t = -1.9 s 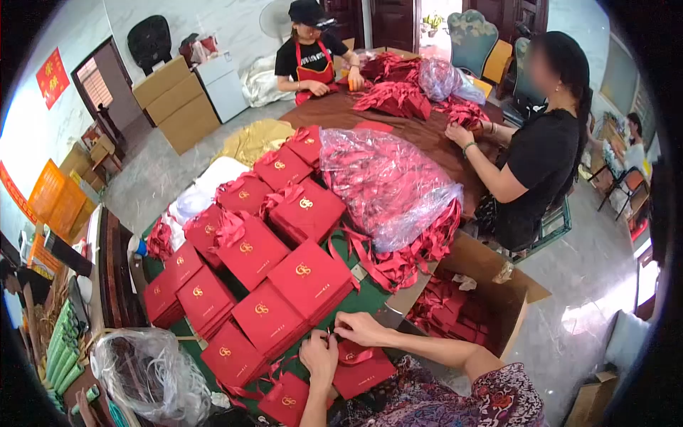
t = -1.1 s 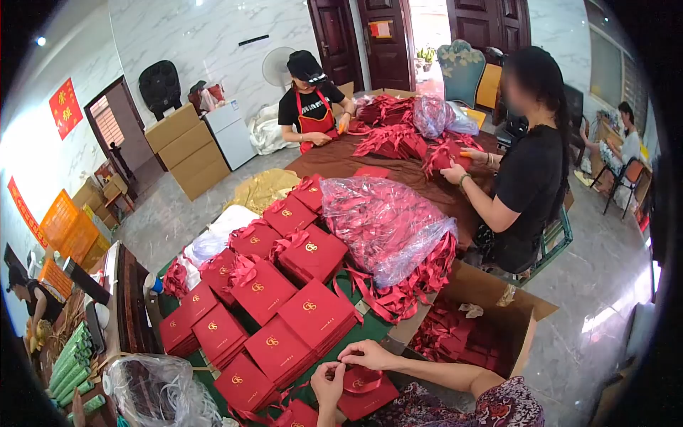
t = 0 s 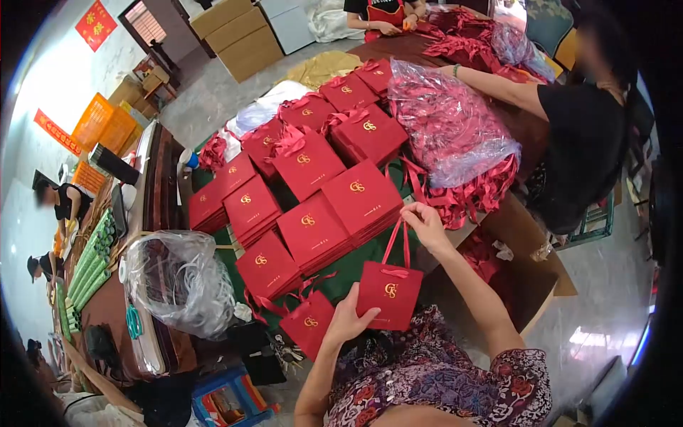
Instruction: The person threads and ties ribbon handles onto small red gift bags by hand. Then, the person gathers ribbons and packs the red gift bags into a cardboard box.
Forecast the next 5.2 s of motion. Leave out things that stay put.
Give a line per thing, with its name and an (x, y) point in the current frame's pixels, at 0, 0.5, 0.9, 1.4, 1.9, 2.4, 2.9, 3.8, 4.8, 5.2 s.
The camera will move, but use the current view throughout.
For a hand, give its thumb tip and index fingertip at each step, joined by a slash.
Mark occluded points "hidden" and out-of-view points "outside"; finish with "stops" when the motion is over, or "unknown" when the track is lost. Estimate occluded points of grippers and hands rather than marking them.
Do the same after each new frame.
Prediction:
small red gift bag: (388, 297) (348, 279) (376, 283) (384, 288) (382, 293) (378, 298) (376, 293) (380, 292) (382, 291) (374, 289)
red ribbon handle: (399, 237) (349, 251) (378, 246) (366, 249) (353, 260) (356, 257) (354, 257) (357, 259) stops
red ribbon handle: hidden hidden hidden (421, 234) (397, 272) (383, 277) (396, 284) (380, 275) (395, 290) (403, 283)
left hand: (378, 310)/(367, 282) (349, 314)/(349, 289) (405, 299)/(391, 268) (393, 281)/(379, 262) (380, 278)/(370, 268) (376, 278)/(370, 271) (374, 279)/(368, 268) (372, 276)/(374, 267) (384, 281)/(382, 276) (370, 274)/(364, 272)
right hand: (402, 213)/(399, 212) (426, 214)/(431, 207) (413, 251)/(414, 246) (405, 180)/(412, 170) (401, 265)/(402, 260) (387, 276)/(388, 268) (392, 273)/(392, 267) (385, 273)/(388, 264) (384, 269)/(388, 268) (406, 245)/(402, 243)

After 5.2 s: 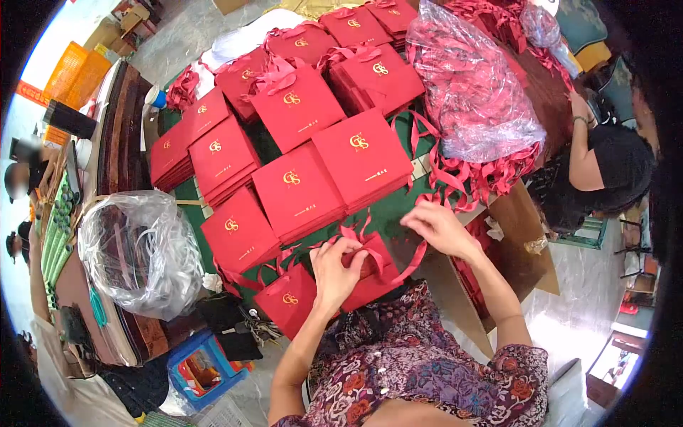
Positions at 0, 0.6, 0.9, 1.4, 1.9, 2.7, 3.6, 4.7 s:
small red gift bag: (368, 272) (365, 268) (356, 270) (359, 269) (371, 256) (376, 278) (375, 279) (382, 280)
red ribbon handle: (403, 269) (389, 258) (357, 262) (341, 255) (344, 258) (383, 282) (373, 264) (373, 236)
left hand: (365, 253)/(358, 249) (350, 260)/(341, 239) (336, 270)/(327, 248) (330, 258)/(330, 249) (336, 258)/(334, 249) (361, 273)/(366, 266) (361, 242)/(352, 232) (366, 238)/(365, 234)
right hand: (412, 223)/(407, 220) (418, 240)/(423, 237) (359, 258)/(357, 254) (348, 259)/(350, 253) (344, 256)/(349, 246) (366, 261)/(368, 259) (367, 224)/(367, 224) (375, 232)/(371, 224)

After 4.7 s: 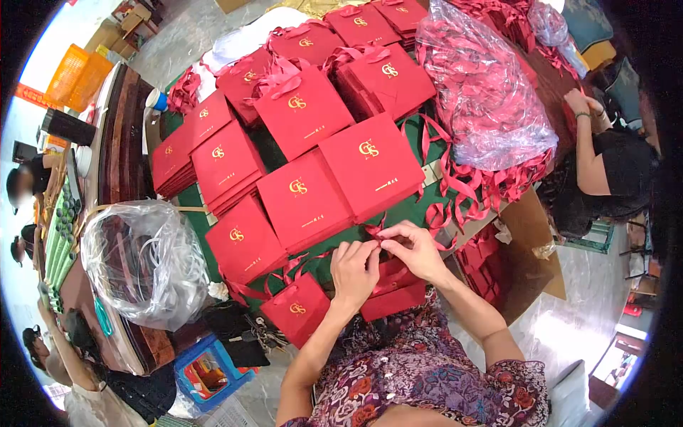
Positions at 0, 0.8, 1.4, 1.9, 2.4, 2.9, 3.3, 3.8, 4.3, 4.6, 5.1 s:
small red gift bag: (391, 289) (382, 298) (301, 314) (308, 310) (302, 312) stops
small red gift bag: (371, 161) (371, 161) (371, 161) (372, 163) (379, 231) (377, 271) (379, 272) (387, 271) (384, 278) (391, 283) (384, 274)
red ribbon handle: (382, 246) (389, 244) (266, 274) (280, 275) stops
red ribbon handle: hidden hidden hidden hidden hidden (440, 218) (439, 226) (407, 230) (401, 232) (396, 254) (406, 259)
left hand: (375, 249)/(374, 245) (357, 301)/(342, 273) (274, 323)/(257, 311) (287, 319)/(262, 307) (331, 282)/(316, 262) (366, 276)/(348, 246) (376, 267)/(365, 241) (379, 259)/(381, 241) (384, 257)/(384, 243) (399, 261)/(392, 250) (398, 263)/(399, 259)
right hand: (385, 242)/(381, 235) (399, 213)/(397, 212) (315, 301)/(307, 290) (393, 208)/(392, 183) (401, 268)/(392, 263) (429, 243)/(439, 243) (446, 208)/(452, 206) (396, 249)/(400, 243) (395, 253)/(397, 244) (407, 243)/(408, 235) (400, 255)/(402, 255)

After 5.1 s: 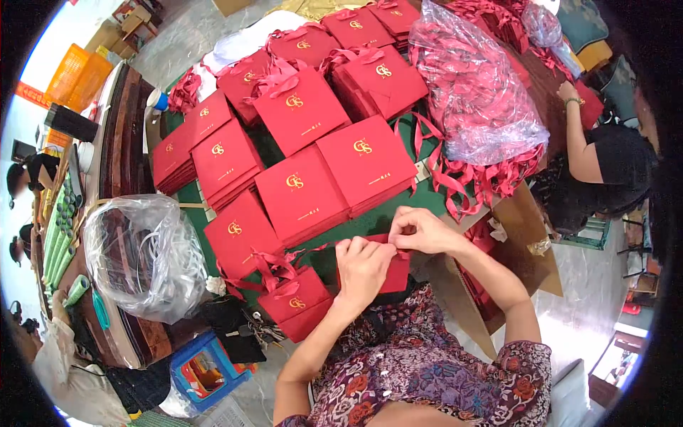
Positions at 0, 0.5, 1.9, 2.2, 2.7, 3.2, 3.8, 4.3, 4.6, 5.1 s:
small red gift bag: (379, 266) (374, 271) (356, 266) (356, 266) (362, 263) (368, 259) (372, 256) (368, 255) (376, 275) (379, 280)
red ribbon handle: (399, 250) (393, 235) (366, 270) (357, 262) (356, 239) (358, 237) (360, 238) (365, 227) (372, 273) (379, 273)
left hand: (392, 254)/(392, 250) (375, 247)/(368, 242) (357, 309)/(360, 300) (348, 295)/(348, 287) (334, 256)/(332, 241) (331, 253)/(333, 248) (337, 254)/(339, 248) (351, 254)/(346, 247) (364, 270)/(365, 264) (366, 277)/(374, 264)
right hand: (394, 247)/(395, 247) (421, 212)/(421, 208) (384, 286)/(390, 272) (360, 296)/(359, 287) (347, 257)/(352, 252) (346, 260)/(353, 257) (348, 261)/(356, 260) (366, 250)/(364, 237) (368, 257)/(375, 255) (369, 259)/(372, 261)

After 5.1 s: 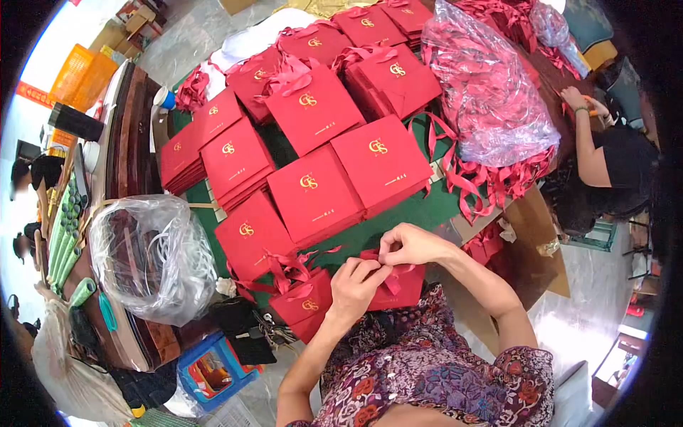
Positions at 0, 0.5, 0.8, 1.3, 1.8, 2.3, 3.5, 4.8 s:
small red gift bag: (394, 282) (399, 278) (398, 277) (402, 279) (403, 281) (366, 301) (398, 275) (397, 273)
red ribbon handle: (394, 275) (392, 258) (394, 255) (398, 254) (410, 235) (373, 243) (397, 224) (392, 222)
red ribbon handle: hidden hidden hidden hidden hidden (436, 175) (423, 216) (424, 214)
left hand: (380, 279)/(390, 266) (378, 254)/(372, 250) (382, 236)/(370, 234) (392, 234)/(386, 236) (387, 274)/(379, 243) (360, 295)/(348, 262) (401, 255)/(394, 241) (393, 246)/(397, 240)
right hand: (384, 261)/(387, 263) (408, 207)/(415, 208) (414, 226)/(427, 223) (398, 228)/(398, 226) (415, 212)/(411, 214) (439, 199)/(434, 188) (413, 257)/(416, 251) (406, 249)/(413, 243)

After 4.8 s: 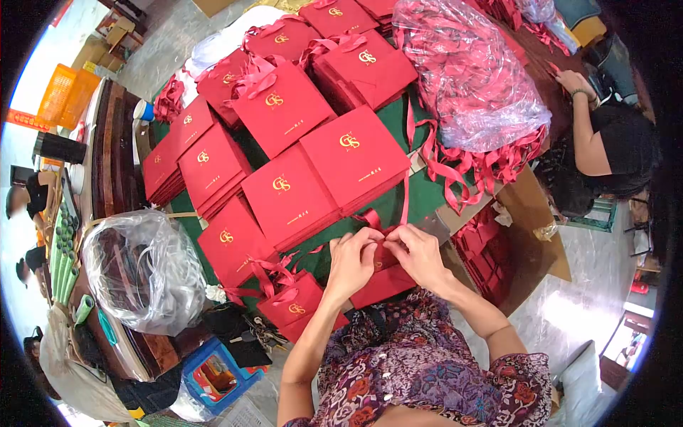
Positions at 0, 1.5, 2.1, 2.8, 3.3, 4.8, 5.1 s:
small red gift bag: (380, 271) (378, 275) (379, 271) (363, 267) (369, 266) (383, 279) (384, 277)
red ribbon handle: (369, 220) (374, 228) (358, 222) (351, 229) (350, 225) (356, 235) (356, 240)
red ribbon handle: (404, 208) (404, 245) (394, 226) (370, 256) (394, 244) (396, 287) (390, 275)
left hand: (373, 243)/(377, 237) (398, 256)/(389, 251) (376, 237)/(367, 234) (358, 269)/(367, 268) (336, 268)/(328, 246) (365, 272)/(363, 270) (361, 258)/(353, 257)
right hand: (388, 245)/(394, 239) (391, 232)/(392, 229) (418, 184)/(430, 182) (372, 278)/(372, 269) (357, 262)/(362, 258) (367, 261)/(370, 260) (376, 221)/(381, 218)

